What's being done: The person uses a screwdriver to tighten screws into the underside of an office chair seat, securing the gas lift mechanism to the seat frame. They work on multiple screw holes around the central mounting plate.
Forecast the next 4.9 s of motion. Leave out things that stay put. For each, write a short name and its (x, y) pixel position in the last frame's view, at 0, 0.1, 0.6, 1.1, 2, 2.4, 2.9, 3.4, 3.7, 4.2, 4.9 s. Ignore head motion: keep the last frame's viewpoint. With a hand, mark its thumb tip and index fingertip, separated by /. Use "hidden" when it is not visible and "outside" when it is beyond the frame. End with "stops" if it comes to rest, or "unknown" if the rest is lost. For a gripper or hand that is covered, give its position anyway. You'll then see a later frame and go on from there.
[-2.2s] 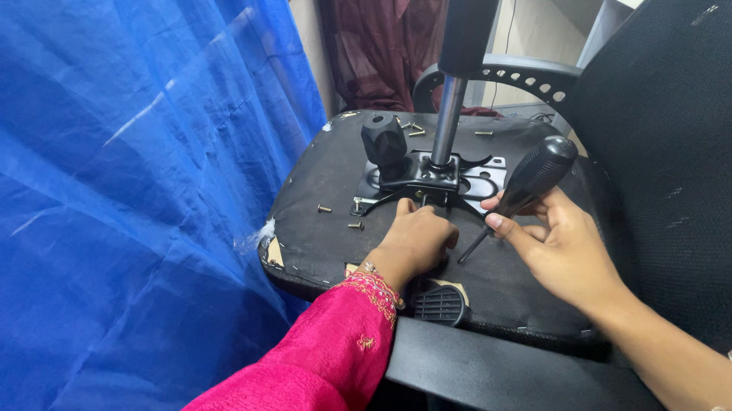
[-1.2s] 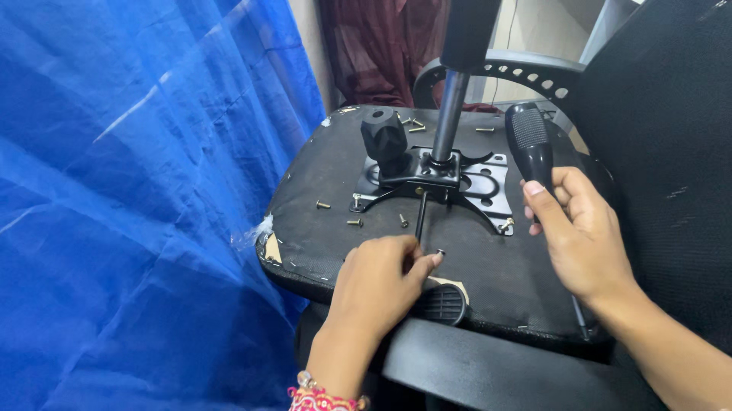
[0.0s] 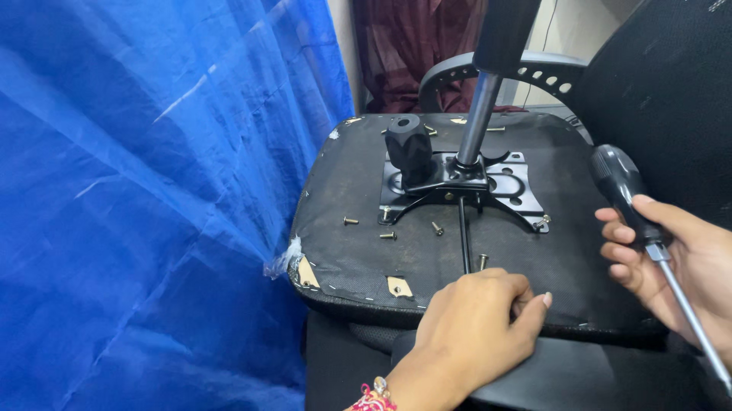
black-handled screwdriver: (650, 240) (656, 248) (701, 283) (682, 306) outside outside outside outside outside outside outside
black office chair seat assembly: (457, 200) (455, 201) (457, 210) (452, 219) (460, 234) (460, 238) (456, 234) (461, 251) (467, 254) (474, 262) (487, 266)
left hand: (542, 300)/(518, 320) (546, 296)/(532, 309) (590, 280)/(582, 290) (621, 272)/(613, 295) (646, 286)/(644, 264) (404, 254)/(402, 235) (417, 273)/(393, 241) (462, 305)/(417, 263) (488, 316)/(434, 274) (509, 321)/(448, 281) (491, 306)/(427, 259)
right hand: (647, 201)/(608, 219) (651, 210)/(607, 227) (715, 243)/(664, 246) (687, 263)/(648, 269) outside/(730, 235) outside outside unknown

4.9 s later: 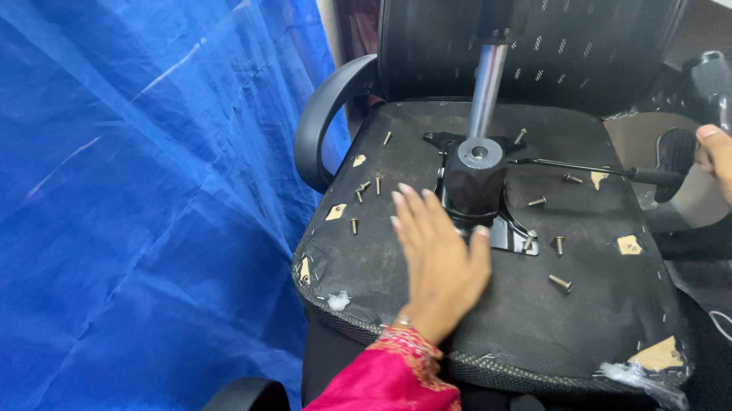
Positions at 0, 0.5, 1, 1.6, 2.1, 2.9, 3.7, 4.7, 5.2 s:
black-handled screwdriver: (721, 114) (622, 270) (638, 250) (667, 231) (671, 245) (664, 245) (672, 221) (630, 216) (682, 258)
black office chair seat assembly: (472, 200) (471, 202) (478, 205) (490, 215) stops
brass-colored screw: (353, 226) (353, 226) (353, 226) (353, 226) (353, 226) (353, 226) (353, 226) (387, 272) (424, 282)
left hand: (477, 233)/(419, 197) (315, 220)/(306, 239) (318, 235)/(316, 255) (347, 274)/(330, 281) (412, 218)/(365, 186) (417, 200)/(417, 179) (506, 267)/(498, 247) (394, 275)/(391, 265) (431, 284)/(428, 276)
right hand: (697, 133)/(695, 136) (615, 242)/(599, 251) (623, 227)/(613, 237) (652, 208)/(640, 217) (651, 217)/(643, 228) (648, 219)/(642, 231) (664, 191)/(651, 196) (607, 200)/(610, 212) (641, 226)/(653, 230)

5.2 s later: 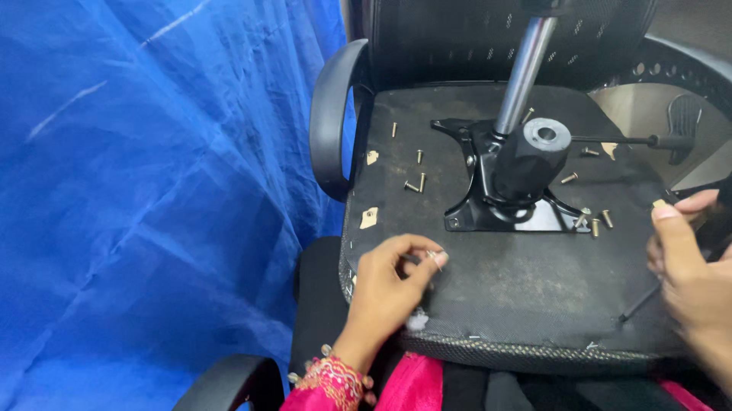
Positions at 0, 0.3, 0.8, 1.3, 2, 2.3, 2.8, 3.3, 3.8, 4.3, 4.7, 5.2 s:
black-handled screwdriver: (700, 245) (665, 240) (711, 193) (698, 236) (679, 241) (654, 253) (636, 252) (615, 262) (595, 264) (585, 271) (604, 277) (617, 279)
black office chair seat assembly: (506, 191) (505, 192) (537, 190) (548, 190) stops
brass-colored screw: (435, 258) (450, 270) (542, 298) (568, 379) (544, 371) (550, 382) (548, 373) stops
left hand: (441, 261)/(437, 253) (458, 273)/(457, 265) (544, 297)/(544, 290) (562, 387)/(577, 374) (540, 374)/(551, 365) (548, 399)/(561, 375) (542, 385)/(552, 360) (543, 392)/(548, 364) (540, 389)/(546, 361) (544, 386)/(564, 367) (543, 382)/(559, 361) (543, 383)/(543, 364)
right hand: (660, 212)/(672, 216) (645, 242)/(663, 235) (682, 209)/(685, 237) (717, 223)/(681, 237) (685, 223)/(663, 245) (661, 231)/(639, 243) (631, 268)/(614, 249) (610, 282)/(593, 259) (597, 280)/(571, 258) (600, 284)/(553, 246) (613, 284)/(577, 263) (626, 300)/(590, 254)

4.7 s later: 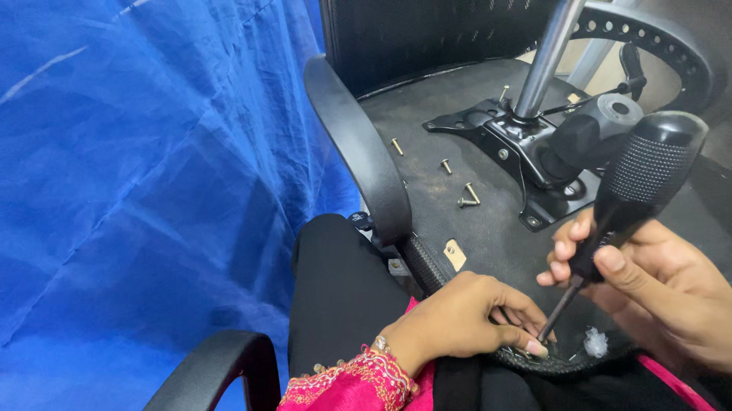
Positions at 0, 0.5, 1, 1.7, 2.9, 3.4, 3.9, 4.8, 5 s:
black-handled screwdriver: (597, 249) (608, 252) (597, 242) (602, 245) (606, 257) (600, 260) (605, 267) (606, 263) (609, 261)
left hand: (533, 350)/(549, 331) (533, 351)/(533, 333) (533, 355)/(532, 330) (531, 354)/(535, 334) (563, 320)/(566, 306) (564, 322)/(564, 299) (567, 337)/(568, 313) (568, 336)/(565, 315) (575, 337)/(566, 317)
right hand: (605, 255)/(571, 235) (616, 272)/(583, 228) (612, 253)/(582, 215) (606, 259)/(580, 208) (614, 277)/(587, 213) (616, 277)/(590, 222) (612, 295)/(582, 237) (618, 285)/(600, 232) (611, 285)/(607, 229)

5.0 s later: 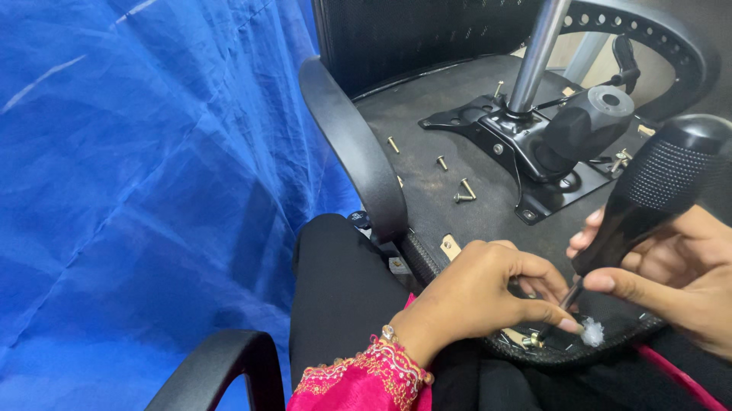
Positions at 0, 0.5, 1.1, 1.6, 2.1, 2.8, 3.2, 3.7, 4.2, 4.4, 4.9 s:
black-handled screwdriver: (602, 251) (601, 267) (632, 243) (643, 240) (659, 240) (635, 259) (647, 258) (662, 244) (657, 238) (649, 233) (648, 239)
brass-colored screw: (532, 340) (529, 332) (526, 322) (530, 320) (534, 334) stops
left hand: (568, 326)/(560, 307) (528, 352)/(542, 325) (521, 330)/(526, 313) (528, 330)/(541, 309) (536, 347)/(539, 330) (534, 344)/(543, 328) (533, 345)/(549, 327) (537, 350)/(545, 327) (522, 337)/(552, 318) (532, 347)/(529, 322) (540, 368)/(545, 319)
right hand: (605, 274)/(600, 220) (609, 280)/(583, 224) (649, 249)/(630, 196) (657, 243)/(641, 195) (675, 234)/(664, 192) (644, 265)/(621, 212) (660, 263)/(639, 213) (676, 241)/(668, 199) (665, 239)/(658, 196) (658, 236)/(650, 191) (659, 238)/(652, 195)

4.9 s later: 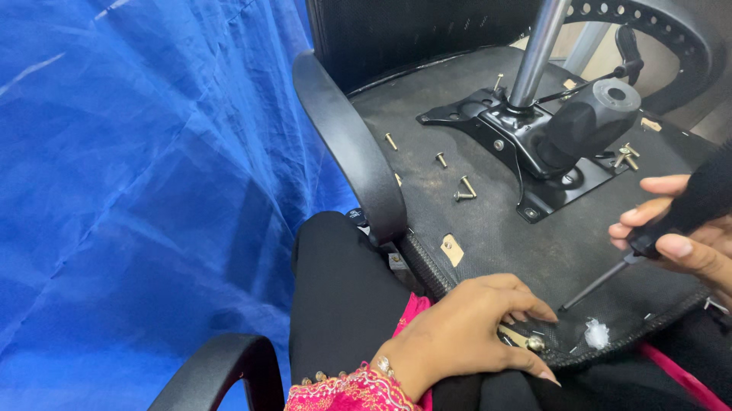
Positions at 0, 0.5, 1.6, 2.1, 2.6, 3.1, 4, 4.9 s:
black-handled screwdriver: (652, 237) (651, 245) (631, 261) (620, 263) (606, 261) (616, 267) (607, 265) (595, 254)
left hand: (543, 376)/(547, 324) (539, 378)/(543, 339) (528, 358)/(544, 335) (535, 365)/(544, 333) (545, 348)/(548, 327) (576, 323)/(570, 296) (578, 309)/(574, 293) (577, 308)/(568, 290)
right hand: (664, 238)/(655, 192) (665, 242)/(653, 195) (642, 266)/(619, 211) (619, 287)/(606, 232) (625, 271)/(592, 227) (606, 300)/(603, 248) (603, 297)/(594, 251) (602, 290)/(585, 239)

